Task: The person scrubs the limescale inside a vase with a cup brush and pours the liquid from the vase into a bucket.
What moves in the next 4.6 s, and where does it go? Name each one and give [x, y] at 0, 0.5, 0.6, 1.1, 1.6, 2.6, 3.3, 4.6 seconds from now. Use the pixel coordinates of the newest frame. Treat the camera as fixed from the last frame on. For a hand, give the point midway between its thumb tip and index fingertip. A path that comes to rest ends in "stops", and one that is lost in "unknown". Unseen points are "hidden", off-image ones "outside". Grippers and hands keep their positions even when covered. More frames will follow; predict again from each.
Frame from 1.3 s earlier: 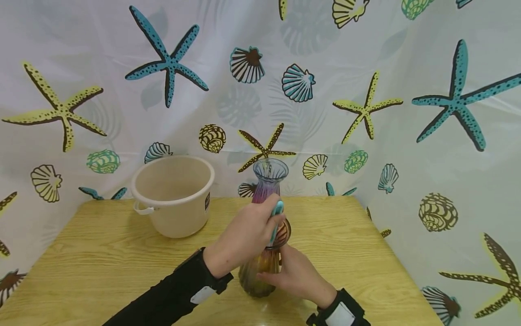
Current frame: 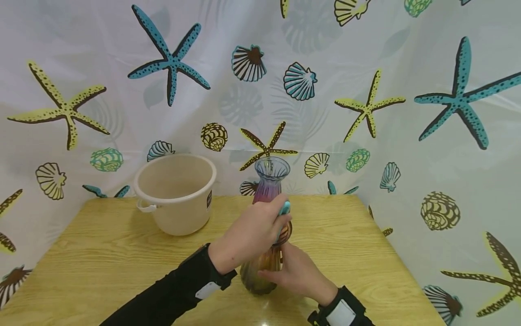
teal-handled cup brush with yellow sponge: [278, 232] [275, 225] [267, 234] [261, 231] [270, 230] [272, 232] stops
left hand: [287, 214] [282, 221] [277, 220] [267, 206] [279, 205] [280, 210] stops

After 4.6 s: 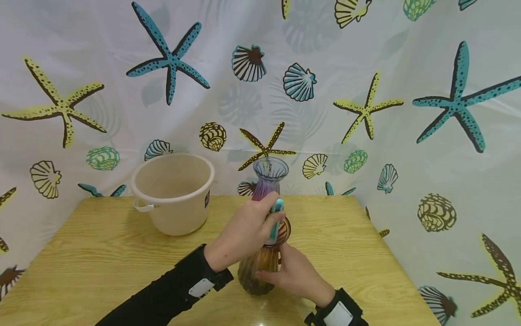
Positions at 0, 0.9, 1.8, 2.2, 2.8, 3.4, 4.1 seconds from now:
teal-handled cup brush with yellow sponge: [273, 235] [274, 232] [271, 235] [278, 222] [272, 232] stops

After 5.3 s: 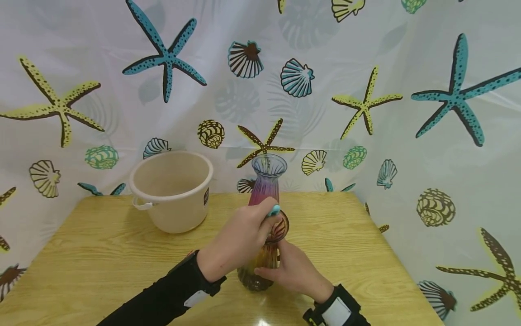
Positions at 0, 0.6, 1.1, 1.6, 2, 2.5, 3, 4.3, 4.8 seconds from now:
teal-handled cup brush with yellow sponge: [270, 223] [265, 230] [273, 233] [270, 227] [264, 236] [256, 224] [252, 212] [256, 229] [241, 224]
left hand: [278, 215] [273, 207] [281, 216] [278, 225] [270, 219] [260, 197] [253, 183] [259, 203] [238, 192]

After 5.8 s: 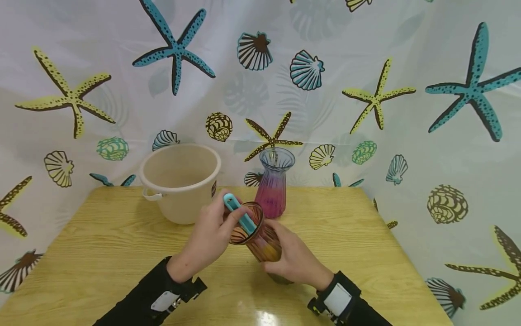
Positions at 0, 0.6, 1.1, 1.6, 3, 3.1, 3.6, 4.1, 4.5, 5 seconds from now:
teal-handled cup brush with yellow sponge: [249, 226] [233, 210] [241, 221] [234, 214] [223, 209] [224, 211] [244, 229] [231, 220] [219, 213] [244, 226]
left hand: [246, 204] [220, 183] [229, 195] [225, 188] [205, 181] [205, 181] [233, 203] [210, 192] [197, 183] [235, 203]

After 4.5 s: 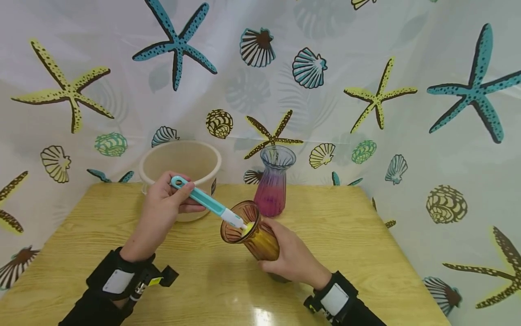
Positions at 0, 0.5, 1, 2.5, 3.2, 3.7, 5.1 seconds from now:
teal-handled cup brush with yellow sponge: [221, 211] [246, 224] [252, 225] [248, 215] [251, 221] [235, 215] [252, 225]
left hand: [198, 181] [237, 202] [250, 207] [243, 190] [249, 204] [220, 187] [249, 210]

